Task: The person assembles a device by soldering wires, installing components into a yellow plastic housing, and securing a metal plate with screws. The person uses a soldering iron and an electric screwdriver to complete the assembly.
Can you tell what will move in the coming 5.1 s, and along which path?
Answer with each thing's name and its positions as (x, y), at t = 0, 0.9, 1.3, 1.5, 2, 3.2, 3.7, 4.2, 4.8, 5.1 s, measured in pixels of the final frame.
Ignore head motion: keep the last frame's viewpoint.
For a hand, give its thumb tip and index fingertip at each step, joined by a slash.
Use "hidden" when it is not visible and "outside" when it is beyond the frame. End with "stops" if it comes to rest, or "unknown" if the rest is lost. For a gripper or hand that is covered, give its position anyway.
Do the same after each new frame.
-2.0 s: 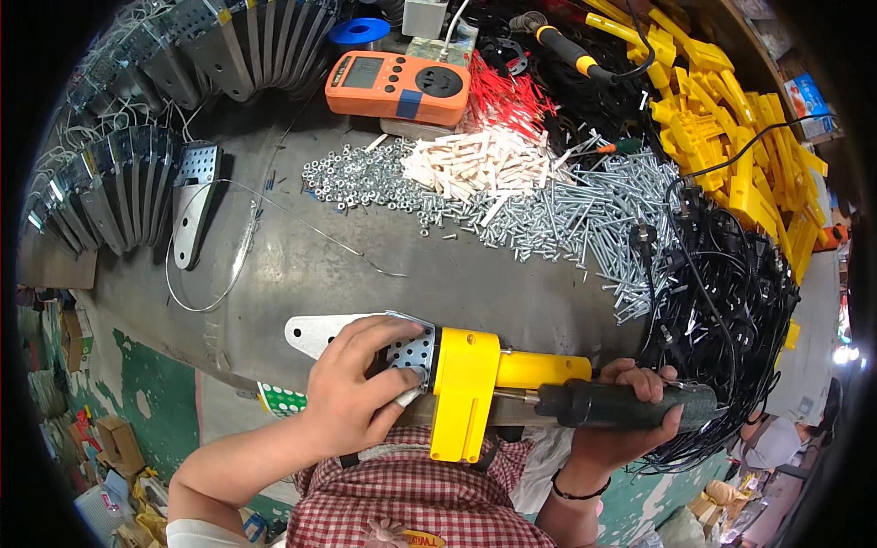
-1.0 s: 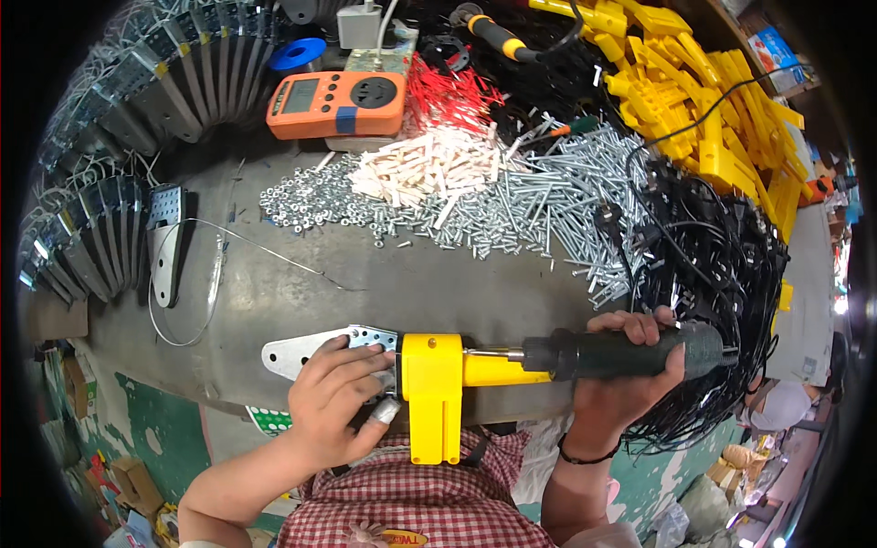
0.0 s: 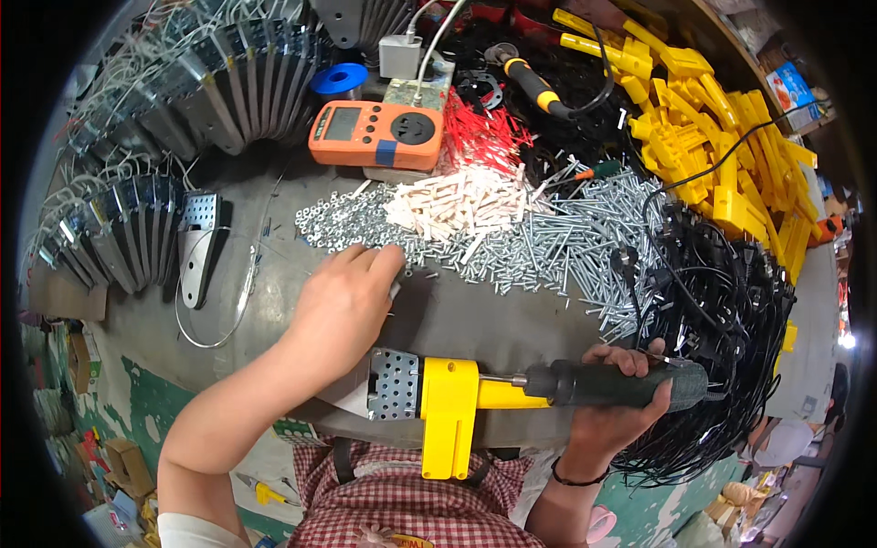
dark green electric screwdriver: (617, 384) (609, 388) (614, 389) (615, 387) (617, 384) (629, 381) (700, 356) (789, 304) stops
assembled yellow tool with metal plate: (447, 390) (438, 391) (438, 391) (438, 390) (437, 391) (440, 396) (433, 391) (373, 410) (232, 289) (231, 284)
black power cord with plug: (630, 288) (630, 288) (630, 288) (630, 288) (630, 288) (630, 288) (630, 288) (625, 343) (385, 46) (353, 46)
left hand: (386, 295)/(391, 269) (379, 380)/(372, 371) (378, 386)/(369, 377) (380, 390)/(378, 381) (379, 394)/(375, 385) (395, 396)/(399, 378) (378, 403)/(389, 358) (338, 436)/(336, 359) (212, 316)/(229, 295) (204, 383)/(187, 352)
right hand: (668, 381)/(662, 340) (669, 385)/(663, 344) (672, 386)/(665, 351) (674, 381)/(664, 346) (670, 372)/(662, 338) (677, 372)/(667, 342) (755, 335)/(722, 291) (635, 289)/(616, 273) (435, 105)/(441, 103) (409, 93)/(421, 79)

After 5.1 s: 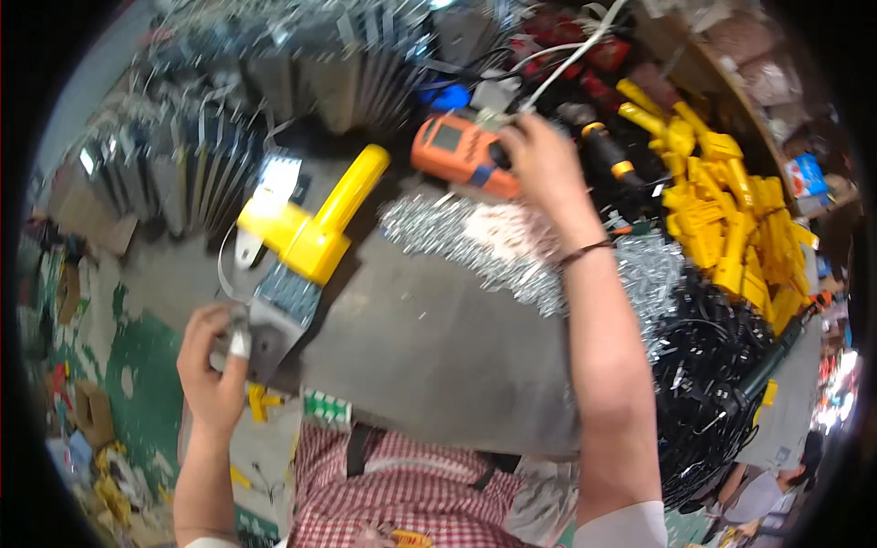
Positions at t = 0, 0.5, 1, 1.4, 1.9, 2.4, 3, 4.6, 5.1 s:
assembled yellow tool with metal plate: (308, 249) (308, 249) (308, 249) (308, 249) (331, 226) (180, 388) (228, 381) hidden hidden
black power cord with plug: (473, 75) (450, 84) (450, 84) (450, 84) (502, 81) (190, 345) (272, 397) hidden hidden
green and white sticker sheet: (326, 407) (320, 418) (309, 416) (321, 409) stops
black plastic ring spacer: hidden hidden hidden hidden hidden (594, 208) (510, 351) (473, 364) hidden
perforated metal heating plate with wires: hidden hidden hidden hidden hidden hidden hidden (399, 372) (471, 388)
left hand: (240, 345)/(230, 309) (318, 431)/(318, 416) (311, 434)/(310, 415) (286, 395)/(272, 378) (351, 235)/(354, 180) (119, 366)/(110, 325) (179, 342)/(171, 338) (449, 414)/(478, 374) (491, 344)/(543, 321)
right hand: (502, 130)/(512, 120) (350, 413)/(344, 399) (329, 420)/(326, 408) (334, 270)/(339, 260) (509, 132)/(530, 120) (589, 214)/(595, 205) (516, 379)/(516, 366) (564, 310)/(579, 268) (544, 381)/(576, 294)

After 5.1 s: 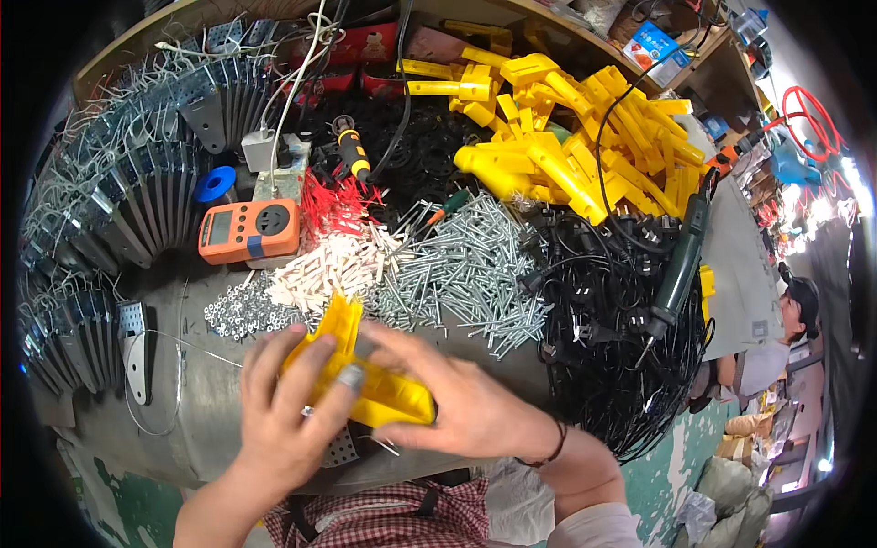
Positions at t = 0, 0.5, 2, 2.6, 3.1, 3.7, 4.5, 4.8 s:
dark green electric screwdriver: (681, 263) (681, 263) (681, 263) (681, 263) (681, 263) (681, 263) (689, 257) (709, 276)
black plastic ring spacer: hidden hidden hidden hidden hidden (372, 432) (329, 441) (334, 452)
perforated metal heating plate with wires: (336, 445) (336, 445) (336, 445) (336, 445) (264, 446) (315, 442) (277, 441) (279, 446)
yellow plastic housing half: (349, 377) (226, 365) (288, 395) (305, 375) (308, 460) (401, 417) (366, 421) (371, 433)
left hand: (329, 399)/(345, 368) (217, 392)/(203, 357) (322, 431)/(297, 375) (319, 416)/(292, 369) (361, 456)/(352, 399) (368, 464)/(353, 401) (352, 459)/(331, 404) (351, 474)/(338, 419)
right hand: (387, 419)/(382, 320) (441, 269)/(438, 263) (292, 421)/(270, 385) (355, 443)/(323, 392) (372, 476)/(331, 445) (443, 438)/(420, 402) (644, 283)/(669, 270) (686, 294)/(708, 270)

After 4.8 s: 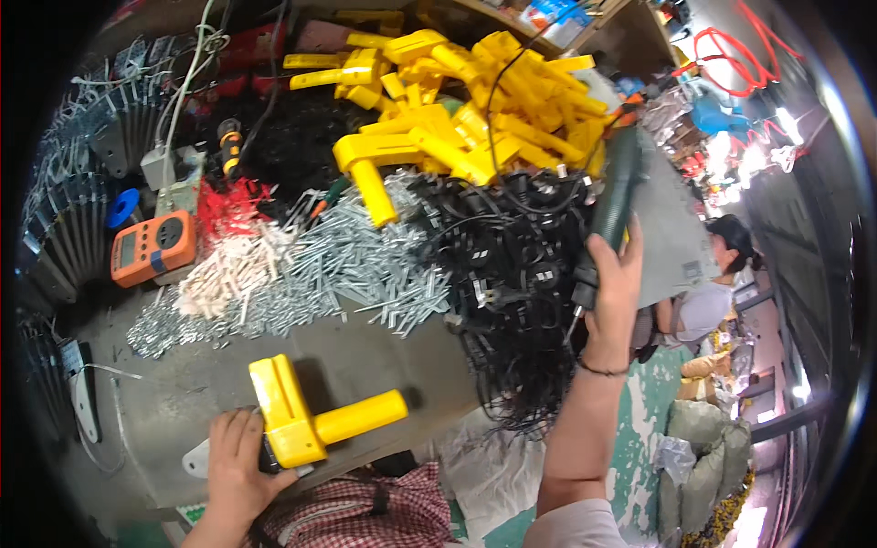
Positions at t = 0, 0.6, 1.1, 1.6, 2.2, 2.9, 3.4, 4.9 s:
dark green electric screwdriver: (611, 212) (458, 360) (455, 360) (452, 363) (444, 365) (440, 368) (448, 376) (458, 400)
black plastic ring spacer: (269, 455) (275, 458) (279, 457) (292, 450) (286, 447) (280, 449) (281, 451) (278, 444)
perforated metal heating plate with wires: (217, 458) (225, 460) (226, 461) (236, 459) stops
yellow plastic housing half: (297, 429) (305, 434) (306, 433) (316, 429) (309, 432) (305, 435) (306, 437) (301, 429)
left hand: (288, 474)/(258, 418) (299, 473)/(265, 417) (298, 477)/(266, 417) (307, 480)/(268, 414) (181, 402)/(172, 378) (252, 451)/(244, 444) (253, 450)/(248, 437) (190, 399)/(187, 381)
right hand: (589, 234)/(613, 209) (511, 329)/(476, 304) (502, 331)/(473, 309) (498, 339)/(472, 313) (486, 337)/(460, 311) (485, 337)/(459, 314) (495, 352)/(469, 323) (502, 380)/(475, 343)

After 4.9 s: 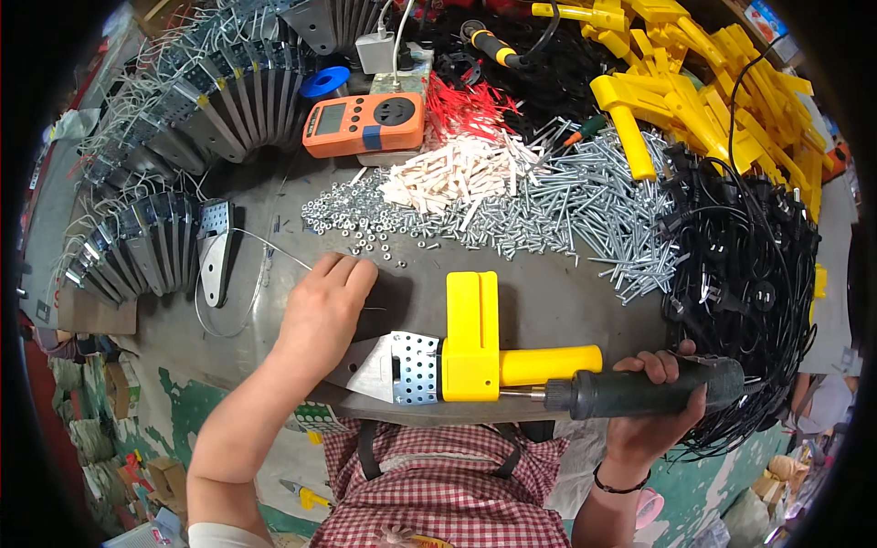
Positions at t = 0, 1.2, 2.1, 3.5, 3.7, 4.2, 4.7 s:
dark green electric screwdriver: (644, 390) (641, 387) (830, 235) hidden (834, 208) stops
perforated metal heating plate with wires: (386, 367) (366, 358) (367, 353) (406, 364) stops
yellow plastic housing half: (474, 362) (462, 355) (435, 337) (490, 383) stops
black power cord with plug: hidden hidden hidden (810, 314) (808, 334) (653, 320) (636, 312)
left hand: (355, 293)/(362, 273) (410, 396)/(404, 383) (389, 375)/(375, 321) (694, 445)/(719, 368) (660, 477)/(678, 383) (458, 225)/(464, 193) (456, 322)/(454, 302)
right hand: (700, 387)/(691, 339) (699, 377)/(687, 340) (838, 234)/(843, 245) unknown

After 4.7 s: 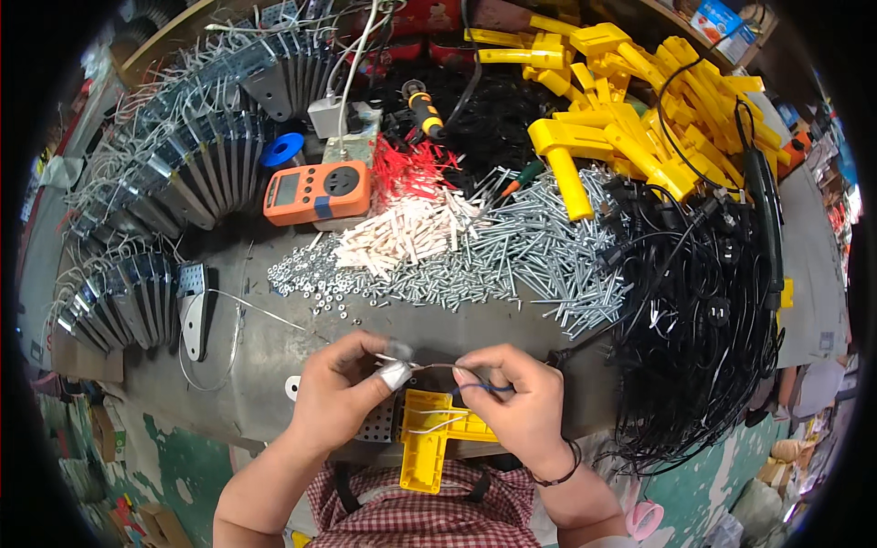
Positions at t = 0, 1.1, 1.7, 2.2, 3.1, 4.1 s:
black power cord with plug: (573, 351) (577, 361) (597, 340) (587, 340) (576, 346) (577, 349)
small white insulating sleeve: (392, 360) hidden (472, 390) (487, 419) (469, 427) (473, 441)
left hand: (403, 374)/(401, 357) (443, 398)/(452, 383) (414, 376)/(425, 365) (443, 395)/(440, 384) (415, 389)/(420, 370) (414, 410)/(418, 392)
right hand: (455, 379)/(466, 366) (467, 397)/(454, 327) (478, 352)/(477, 348) (475, 384)/(470, 371) (464, 394)/(468, 384) (459, 406)/(469, 402)

